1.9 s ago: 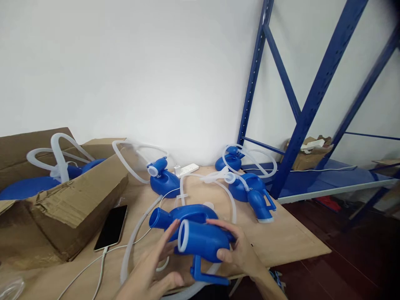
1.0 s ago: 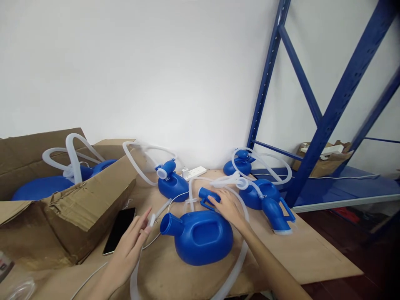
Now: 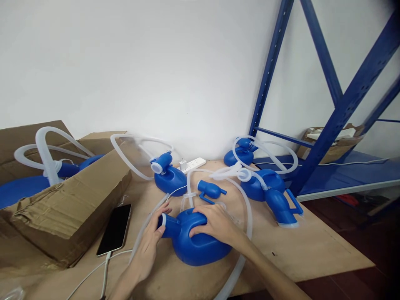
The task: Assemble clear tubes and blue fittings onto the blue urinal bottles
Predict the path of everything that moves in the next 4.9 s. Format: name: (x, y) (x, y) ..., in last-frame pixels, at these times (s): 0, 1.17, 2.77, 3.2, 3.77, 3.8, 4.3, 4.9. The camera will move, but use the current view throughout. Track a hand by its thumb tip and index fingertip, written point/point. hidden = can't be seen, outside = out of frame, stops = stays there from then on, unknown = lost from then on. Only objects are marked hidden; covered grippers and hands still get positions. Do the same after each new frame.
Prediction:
small blue receiver cup with handle: (211, 190) (213, 190) hidden (147, 274) (164, 268) (164, 270) (162, 279) (155, 278)
large blue urinal bottle: (200, 238) (207, 266) stops
white ring collar: (162, 223) (156, 229) stops
translucent white lid with strap: (221, 206) (221, 206) (219, 203) (213, 195) (163, 266) (164, 267) (167, 265) (146, 261)
right hand: (186, 234)/(191, 217) (225, 188)/(221, 184) (225, 209)/(218, 202) (222, 201)/(213, 194) outside/(166, 252) (169, 298)/(166, 252) (166, 295)/(163, 255) (171, 292)/(176, 228)

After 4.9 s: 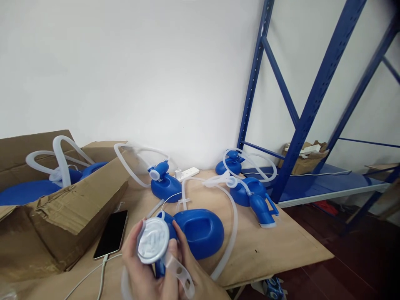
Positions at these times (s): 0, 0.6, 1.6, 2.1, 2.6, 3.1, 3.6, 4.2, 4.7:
small blue receiver cup with handle: (160, 253) (190, 265) (180, 255) (187, 260) (171, 258) (126, 236) (166, 233) (163, 227) (163, 227)
large blue urinal bottle: (199, 232) (199, 232) (199, 232) (199, 232) (199, 232) (193, 230) (205, 228) (209, 226) (209, 227)
white ring collar: (161, 216) (161, 216) (161, 216) (161, 216) (161, 216) (161, 218) (179, 220) (181, 206) (181, 206)
translucent white lid with strap: (153, 240) hidden (166, 263) (160, 266) (155, 269) (105, 245) (156, 244) (153, 237) (153, 237)
long clear corrugated tube: (217, 272) (217, 272) (217, 272) (217, 272) (217, 272) (217, 272) (217, 272) (187, 297) (131, 272)
left hand: (170, 240)/(139, 222) (188, 254)/(200, 246) (178, 244)/(187, 250) (180, 246)/(191, 245) (162, 267)/(163, 230) (122, 234)/(111, 227) (161, 226)/(157, 224) (141, 210)/(138, 214) (146, 216)/(144, 218)
right hand: (171, 268)/(174, 222) outside/(169, 254) (189, 248)/(177, 224) (195, 251)/(181, 236) (176, 231)/(173, 217) (183, 237)/(180, 214) (199, 237)/(195, 212) (199, 233)/(195, 210) (198, 233)/(195, 211)

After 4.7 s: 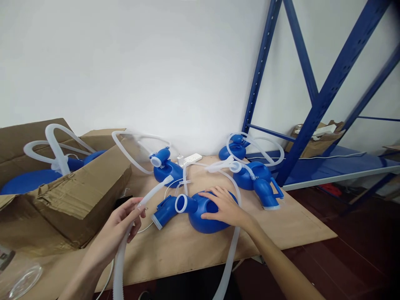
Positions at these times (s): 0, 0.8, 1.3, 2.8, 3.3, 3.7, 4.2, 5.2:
small blue receiver cup with handle: (166, 212) (163, 214) (200, 193) (207, 200) (208, 202) (208, 206) (207, 203) (207, 211)
translucent white lid with strap: (156, 222) (153, 222) (218, 182) (222, 184) (229, 189) (227, 193) (228, 194) (230, 201)
long clear corrugated tube: (119, 267) (109, 269) outside outside (154, 251) (158, 251) (164, 240) (171, 244)
left hand: (146, 203)/(145, 204) (131, 222)/(130, 226) (156, 232)/(156, 229) (164, 243)/(167, 234) (159, 250)/(161, 237) (164, 246)/(168, 240) (169, 237)/(172, 229) (174, 241)/(177, 234)
right hand: (200, 216)/(197, 195) (159, 221)/(148, 213) (210, 182)/(211, 173) (215, 191)/(214, 175) (213, 203)/(220, 179) (212, 208)/(220, 181) (211, 207)/(221, 181) (212, 216)/(221, 187)

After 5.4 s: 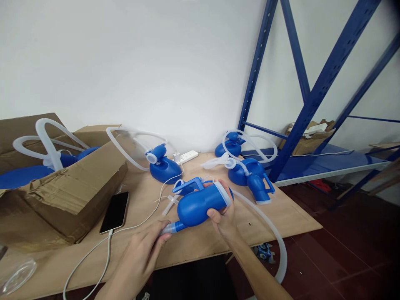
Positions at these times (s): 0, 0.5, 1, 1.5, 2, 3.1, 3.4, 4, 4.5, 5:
small blue receiver cup with handle: (201, 204) (201, 208) (198, 205) (211, 192) (207, 198) (200, 207) (198, 210) (198, 213) (197, 213) (197, 209)
translucent white lid with strap: (223, 193) (225, 197) (219, 192) (230, 180) (225, 183) (216, 190) (215, 191) (214, 193) stops
long clear corrugated tube: (164, 231) (170, 233) (173, 229) (155, 251) (152, 256) (156, 265) (159, 269) (162, 275) (159, 272) (153, 277)
left hand: (168, 234)/(174, 228) (172, 234)/(177, 231) (178, 228)/(181, 235) (170, 229)/(180, 234) (152, 239)/(155, 241) (176, 232)/(179, 226) (176, 240)/(174, 239) (176, 249)/(179, 258) (176, 250)/(172, 250) (177, 245)/(163, 252)
right hand: (205, 209)/(215, 180) (205, 213)/(215, 180) (201, 209)/(212, 179) (222, 188)/(224, 171) (219, 193)/(218, 173) (207, 206)/(211, 183) (210, 209)/(210, 183) (209, 211)/(205, 183) (206, 210)/(205, 184) (202, 208)/(205, 184)

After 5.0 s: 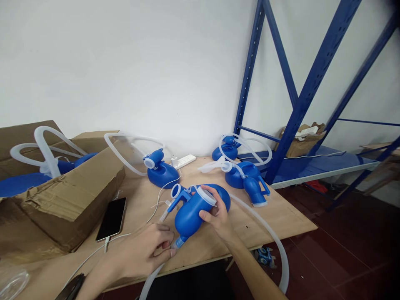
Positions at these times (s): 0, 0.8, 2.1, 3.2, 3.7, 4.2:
small blue receiver cup with handle: (193, 212) (191, 211) (192, 217) (195, 226) stops
translucent white lid with strap: (206, 196) (205, 196) (205, 204) (211, 212) (211, 197) (210, 197)
long clear corrugated tube: (149, 282) (143, 285) (146, 287) (142, 295) (165, 283) (170, 290)
left hand: (174, 250)/(160, 257) (172, 239)/(168, 248) (173, 243)/(170, 250) (175, 248)/(172, 261) (182, 239)/(171, 263) unknown
right hand: (198, 211)/(201, 187) (195, 210)/(201, 188) (189, 217)/(198, 193) (200, 236)/(199, 193) (209, 218)/(198, 186) (211, 220)/(198, 186)

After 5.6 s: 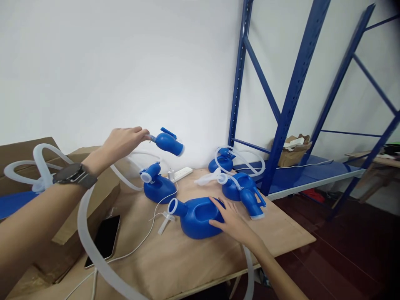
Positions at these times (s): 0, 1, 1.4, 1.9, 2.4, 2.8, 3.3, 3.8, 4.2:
small blue receiver cup with handle: (168, 143) (175, 150) (171, 178) (183, 185) (187, 188) stops
large blue urinal bottle: (202, 217) (199, 210) (196, 209) stops
white ring collar: (173, 206) (172, 197) (171, 196) (170, 202) stops
translucent white lid with strap: (182, 151) (191, 155) (182, 181) (192, 190) (193, 191) hidden hidden hidden hidden
long clear corrugated tube: (106, 271) (167, 267) (134, 275) (113, 280) (105, 289) (103, 286) (240, 273) (236, 280) (233, 280)
left hand: (151, 137)/(146, 136) (147, 149)/(147, 146) (157, 176)/(159, 174) (172, 197)/(178, 191) (167, 200)/(168, 201) (160, 185)/(157, 187) (171, 199)/(170, 197) (162, 208)/(174, 202) (165, 197)/(179, 198)
right hand: (210, 220)/(209, 197) (209, 213)/(211, 194) (202, 207)/(204, 191) (202, 209)/(204, 193) stops

